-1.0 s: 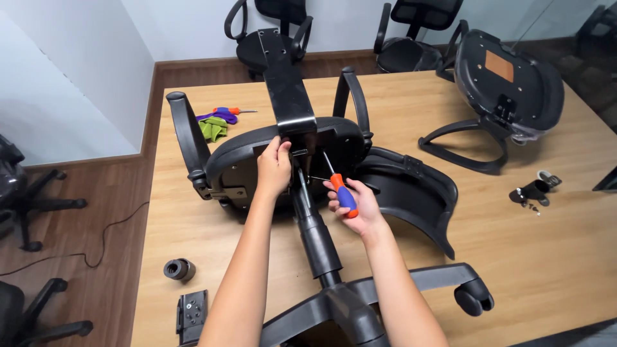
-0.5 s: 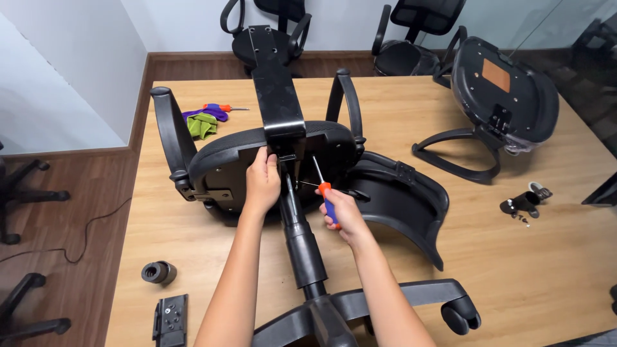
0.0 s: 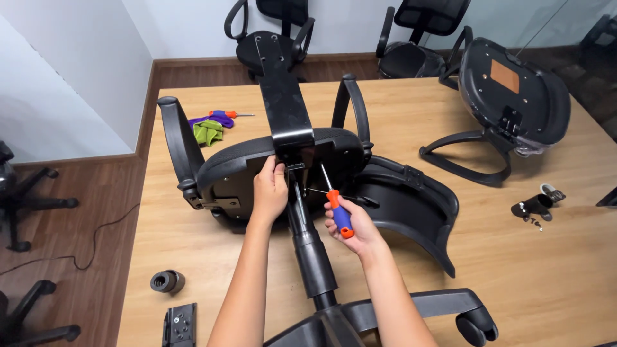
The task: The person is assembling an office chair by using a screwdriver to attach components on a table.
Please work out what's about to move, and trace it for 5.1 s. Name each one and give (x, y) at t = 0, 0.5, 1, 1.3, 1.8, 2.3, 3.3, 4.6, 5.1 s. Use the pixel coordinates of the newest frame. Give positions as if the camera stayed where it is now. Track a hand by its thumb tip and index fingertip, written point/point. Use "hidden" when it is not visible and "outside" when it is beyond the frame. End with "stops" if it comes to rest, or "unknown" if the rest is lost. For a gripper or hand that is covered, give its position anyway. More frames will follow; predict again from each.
right hand: (339, 197)/(327, 206) (341, 205)/(330, 212) (334, 203)/(339, 209) (348, 200)/(330, 208) (355, 204)/(333, 212) (355, 200)/(337, 210) (341, 207)/(337, 207) (336, 209)/(338, 201) (339, 209)/(333, 209)

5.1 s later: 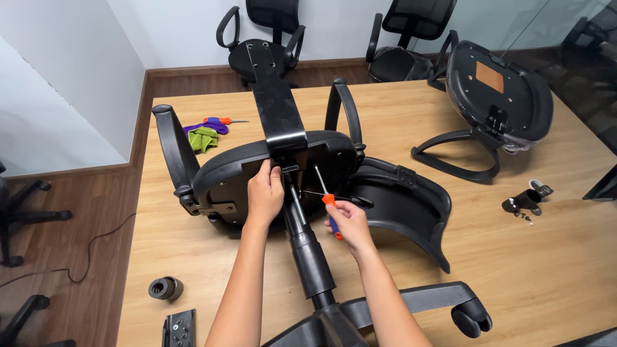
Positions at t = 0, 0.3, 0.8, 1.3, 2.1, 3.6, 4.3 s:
orange and blue screwdriver: (330, 203) (330, 206) (332, 201) (333, 200) (332, 202) (335, 198) (311, 212)
small metal screw: (315, 167) (316, 167) (316, 166) (315, 168) (314, 165) (314, 164) (278, 186)
left hand: (277, 165)/(279, 163) (278, 166)/(280, 163) (277, 165)/(279, 163) (278, 168)/(266, 163) (335, 189)/(331, 189) (312, 160)/(317, 161) (270, 181)/(271, 174)
right hand: (332, 204)/(327, 205) (341, 201)/(325, 208) (331, 202)/(329, 200) (332, 201)/(330, 202) (346, 200)/(350, 187) (332, 216)/(337, 203) (313, 232)/(311, 221)

